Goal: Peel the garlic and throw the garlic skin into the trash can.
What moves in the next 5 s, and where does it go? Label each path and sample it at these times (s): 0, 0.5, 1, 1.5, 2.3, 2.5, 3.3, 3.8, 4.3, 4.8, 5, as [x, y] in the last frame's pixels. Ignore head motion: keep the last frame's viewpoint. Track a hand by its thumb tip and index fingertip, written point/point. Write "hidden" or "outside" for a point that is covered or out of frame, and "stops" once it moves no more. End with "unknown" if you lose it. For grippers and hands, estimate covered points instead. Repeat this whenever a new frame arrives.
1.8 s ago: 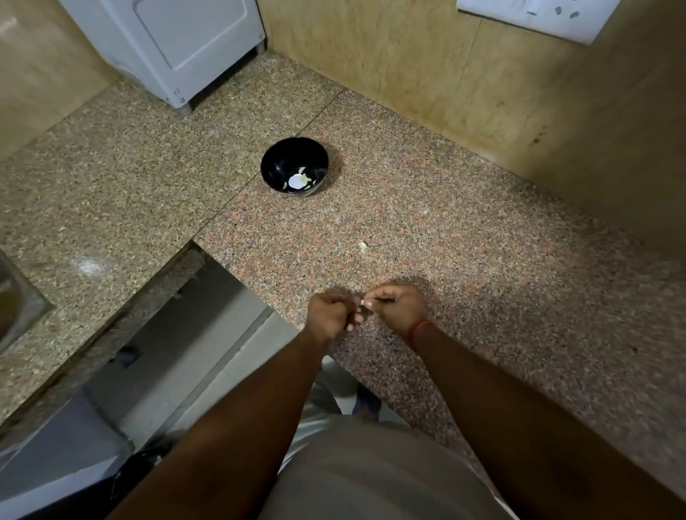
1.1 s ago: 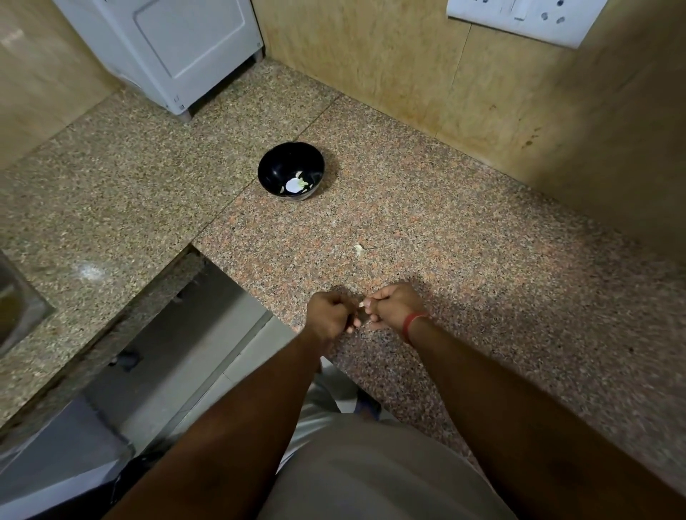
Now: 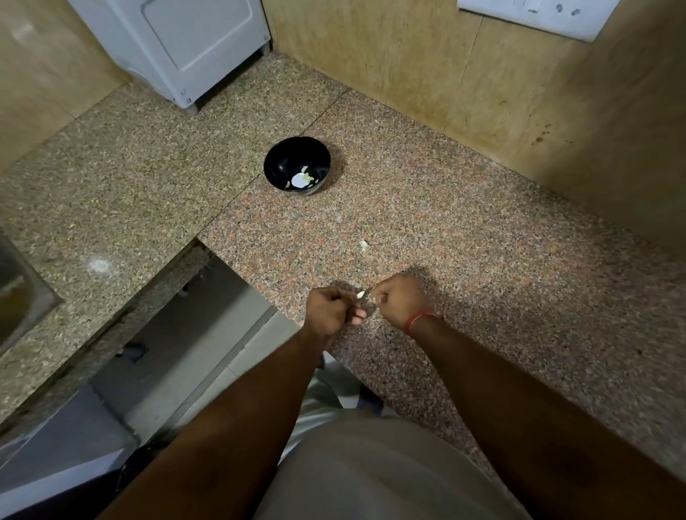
small white garlic clove: [360, 295] [366, 301] [365, 299] [370, 296] [372, 293] [373, 293] [371, 286] [380, 285] [383, 286] stops
left hand: [353, 300]/[357, 306] [362, 300]/[364, 307] [358, 300]/[362, 309] [369, 301]/[368, 306] [359, 299]/[368, 302] [363, 300]/[371, 302] [359, 291]/[363, 295] [355, 289]/[363, 294] [378, 291]/[384, 292] [378, 287]/[377, 284] [380, 284]/[378, 285]
right hand: [384, 302]/[374, 301] [371, 300]/[371, 293] [369, 297]/[369, 291] [373, 294]/[373, 290] [376, 299]/[372, 294] [374, 297]/[372, 296] [379, 295]/[376, 289] [390, 291]/[385, 288] stops

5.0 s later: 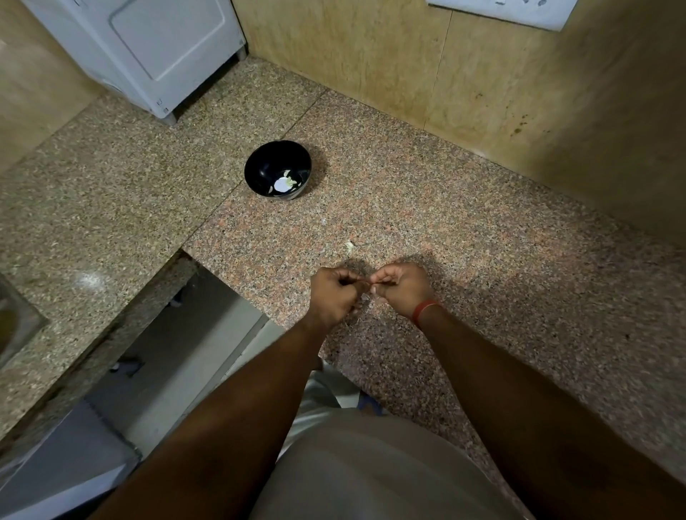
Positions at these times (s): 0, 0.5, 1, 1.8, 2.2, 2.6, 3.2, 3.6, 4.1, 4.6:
left hand: [367, 285]/[365, 285] [361, 293]/[360, 298] [360, 287]/[361, 295] [366, 285]/[364, 285] [358, 286]/[364, 287] [362, 283]/[362, 287] [353, 286]/[359, 291] [365, 285]/[363, 282] stops

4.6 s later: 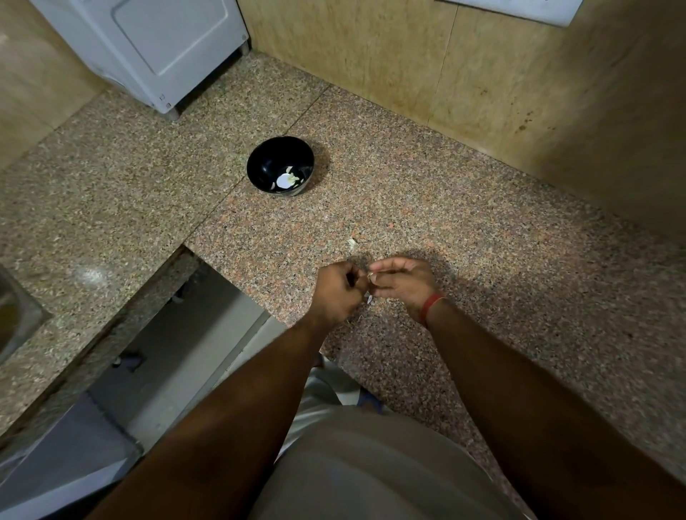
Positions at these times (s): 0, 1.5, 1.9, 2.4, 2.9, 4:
small white garlic clove: [371, 276] [382, 255] stops
papery garlic skin: [369, 299] [369, 299] [363, 307] [307, 333] [248, 360] outside
left hand: [363, 281]/[363, 284] [336, 320]/[344, 313] [347, 326]/[351, 324] [334, 332]/[336, 311] [241, 365]/[247, 369] outside
right hand: [373, 282]/[373, 271] [378, 310]/[354, 300] [361, 318]/[353, 301] [367, 324]/[359, 334] [270, 375]/[260, 370] outside

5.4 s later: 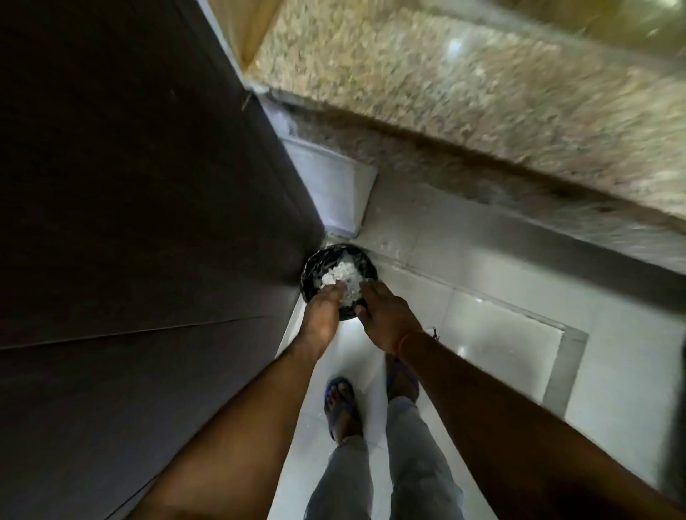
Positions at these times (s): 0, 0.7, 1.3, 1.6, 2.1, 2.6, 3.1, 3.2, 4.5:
right hand: [361, 306]/[365, 282] outside unknown

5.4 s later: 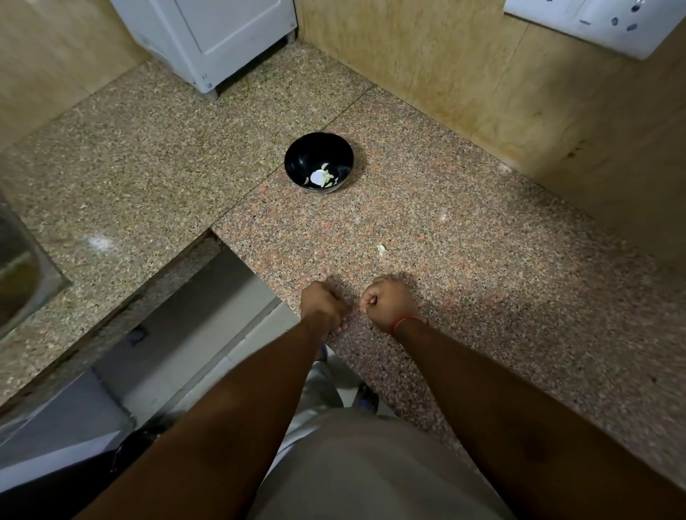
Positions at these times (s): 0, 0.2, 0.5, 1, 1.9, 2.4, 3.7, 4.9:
slender garlic clove: hidden hidden hidden [363, 299] [366, 290] [365, 288] [365, 278] [365, 279]
left hand: [351, 311]/[343, 313] [354, 310]/[343, 313] [352, 310]/[349, 313] [358, 304]/[356, 312] [354, 299]/[358, 304] [354, 292]/[361, 294] [355, 285]/[361, 290] [354, 280]/[360, 290]
right hand: [374, 307]/[367, 313] [373, 308]/[368, 314] [369, 306]/[364, 311] [371, 298]/[365, 302] [381, 298]/[374, 302] [374, 295]/[370, 292] [378, 275]/[374, 280] [378, 277]/[379, 278]

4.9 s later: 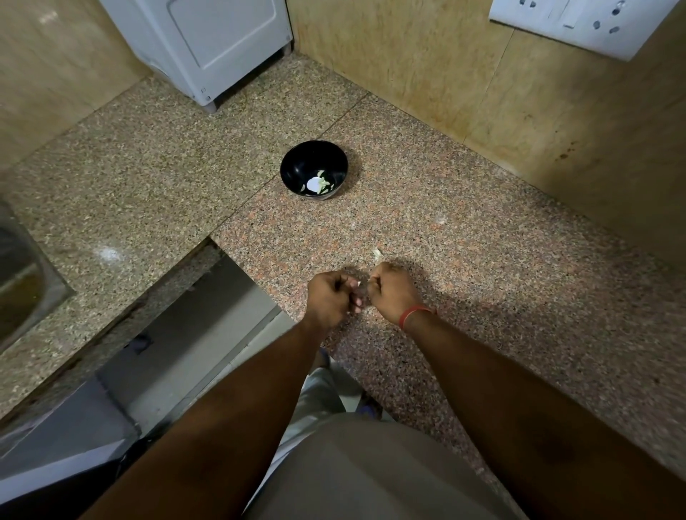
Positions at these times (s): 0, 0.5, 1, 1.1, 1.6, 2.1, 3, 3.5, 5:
left hand: [349, 285]/[356, 294] [351, 286]/[353, 291] [350, 284]/[355, 294] [353, 288]/[356, 294] [349, 286]/[355, 293] [345, 286]/[353, 291] [352, 284]/[353, 297] [352, 286]/[353, 296] [336, 304]/[343, 309]
right hand: [373, 281]/[375, 282] [372, 293]/[368, 289] [367, 285]/[362, 288] [369, 286]/[363, 288] [368, 288]/[364, 281] [372, 292]/[367, 292] [365, 284]/[362, 284] [378, 290]/[369, 292] [382, 305]/[371, 304]

